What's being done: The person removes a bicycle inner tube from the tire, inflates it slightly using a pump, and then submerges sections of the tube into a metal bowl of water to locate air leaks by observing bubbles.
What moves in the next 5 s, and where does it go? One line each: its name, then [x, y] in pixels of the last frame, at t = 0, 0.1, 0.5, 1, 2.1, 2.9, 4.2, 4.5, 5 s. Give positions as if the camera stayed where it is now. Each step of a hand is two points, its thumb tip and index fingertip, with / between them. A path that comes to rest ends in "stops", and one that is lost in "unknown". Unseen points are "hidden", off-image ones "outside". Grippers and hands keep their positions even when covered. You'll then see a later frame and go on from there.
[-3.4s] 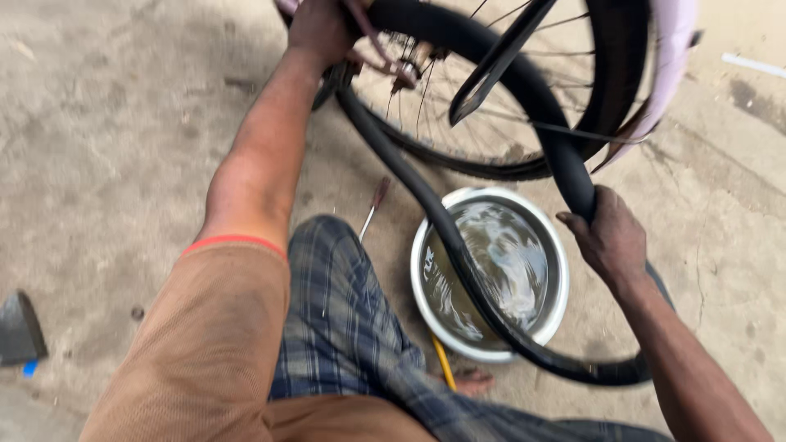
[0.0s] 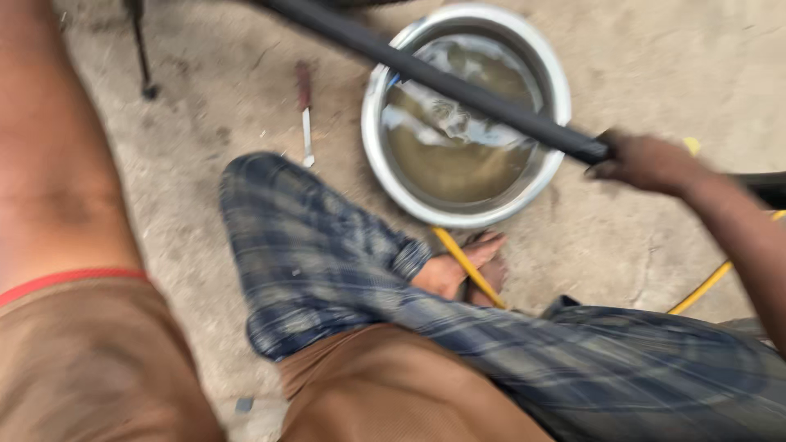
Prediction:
black bicycle inner tube: [516, 118] [492, 135] [525, 137] [539, 140] [548, 148] [549, 150] [607, 204] [612, 206] [537, 145]
right hand: [576, 174]/[595, 150] [563, 187]/[577, 165] [579, 194]/[590, 173] [572, 186]/[601, 170] [558, 178]/[586, 167] [557, 179]/[584, 165] [547, 173]/[563, 161] [554, 180]/[571, 158] [556, 188]/[582, 169]

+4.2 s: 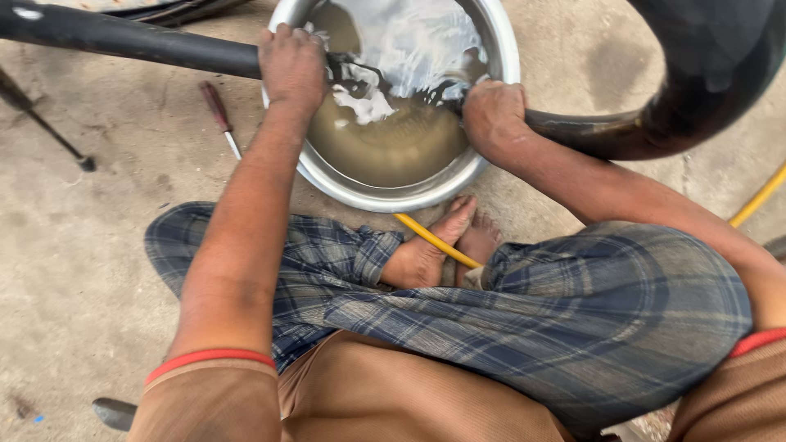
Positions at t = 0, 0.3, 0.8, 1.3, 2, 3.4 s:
black bicycle inner tube: [559, 130] [566, 131] [450, 95] [451, 90] [465, 101] [468, 105]
left hand: [313, 61]/[311, 49] [322, 61]/[322, 53] [323, 66]/[320, 43] [321, 71]/[327, 46] [334, 68]/[330, 64] [332, 72]/[330, 62]
right hand: [480, 117]/[495, 94] [491, 122]/[503, 86] [488, 139]/[513, 102] [518, 129]/[524, 100] [478, 135]/[505, 90] [476, 136]/[506, 109]

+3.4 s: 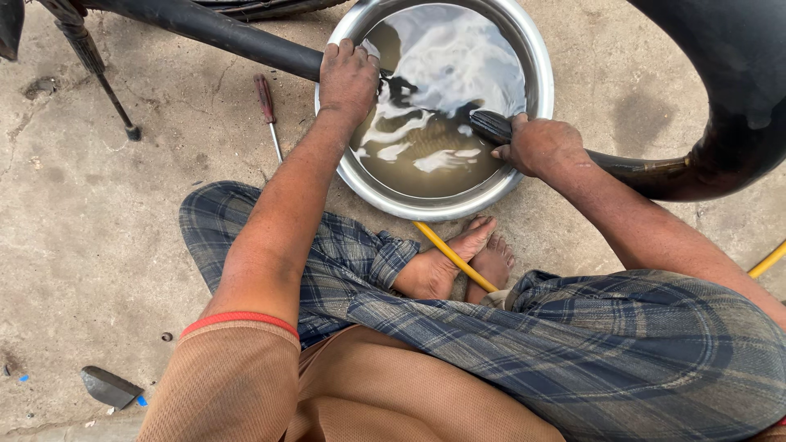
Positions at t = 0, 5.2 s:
black bicycle inner tube: [491, 125] [413, 137]
left hand: [364, 75]/[364, 66] outside
right hand: [496, 155]/[528, 133] [459, 142]/[490, 134]

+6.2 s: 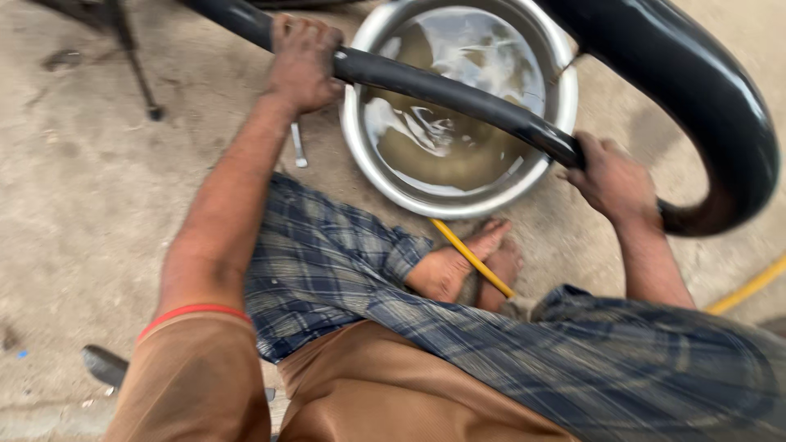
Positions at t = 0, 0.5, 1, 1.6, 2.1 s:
black bicycle inner tube: [497, 113] [512, 123] [520, 126] [517, 122] [511, 121]
left hand: [339, 87]/[336, 40] [402, 91]/[426, 70] [400, 80]/[418, 65] stops
right hand: [556, 175]/[574, 137] [560, 157]/[560, 124] [540, 146]/[541, 116] stops

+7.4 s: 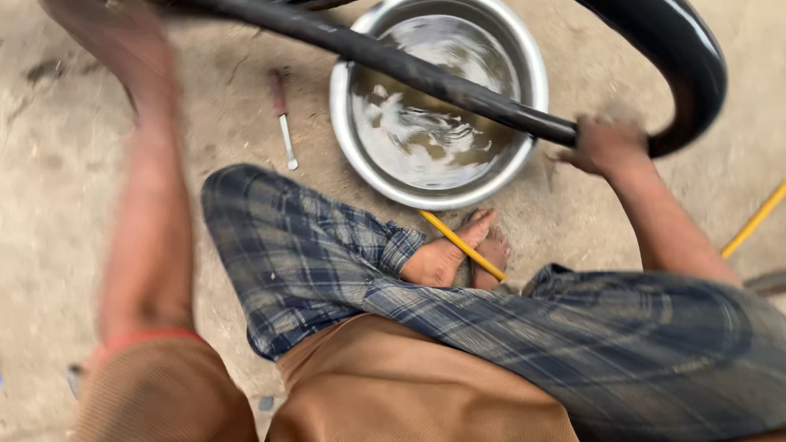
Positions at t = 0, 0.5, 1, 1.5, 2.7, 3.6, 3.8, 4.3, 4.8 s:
black bicycle inner tube: [479, 101] [481, 90] [493, 94] [492, 97] [485, 86] [483, 95] [480, 93] [479, 92] [439, 70]
left hand: [182, 0]/outside [378, 38]/[382, 14] [384, 39]/[389, 18] [377, 47]/[383, 21] [376, 42]/[382, 22] [380, 49]/[388, 26] [378, 49]/[386, 25] [381, 51]/[383, 34] [388, 46]/[396, 35]
right hand: [556, 156]/[582, 130] [542, 116]/[544, 104] [525, 114]/[525, 88] [519, 119]/[505, 91] [515, 111]/[514, 93] [506, 130]/[526, 97] [506, 130]/[526, 99] [509, 128]/[526, 99] [465, 118]/[466, 65]

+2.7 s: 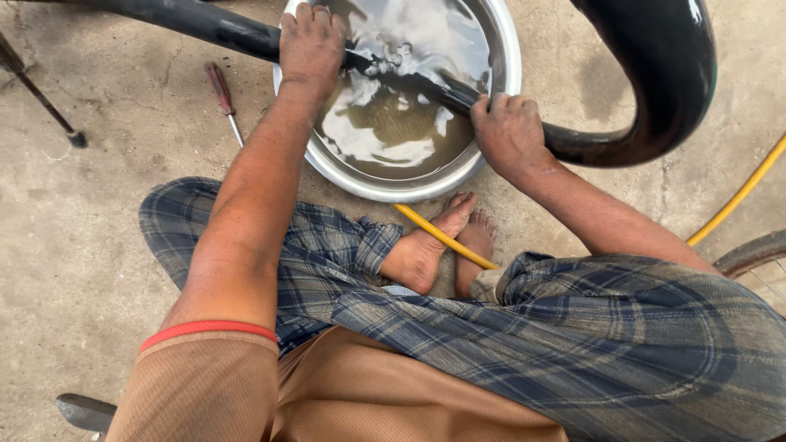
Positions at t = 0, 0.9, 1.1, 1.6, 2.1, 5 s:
black bicycle inner tube: [454, 92] [452, 103] [449, 100] [448, 100] [396, 84] [364, 124]
left hand: [323, 48]/[326, 24] [329, 56]/[334, 27] [327, 57]/[332, 26] [330, 59]/[330, 38] [333, 60]/[341, 45] unknown
right hand: [490, 121]/[488, 99] [481, 144]/[502, 103] [482, 143]/[502, 105] [484, 143]/[502, 105] [432, 138]/[426, 77] [445, 180]/[433, 133]

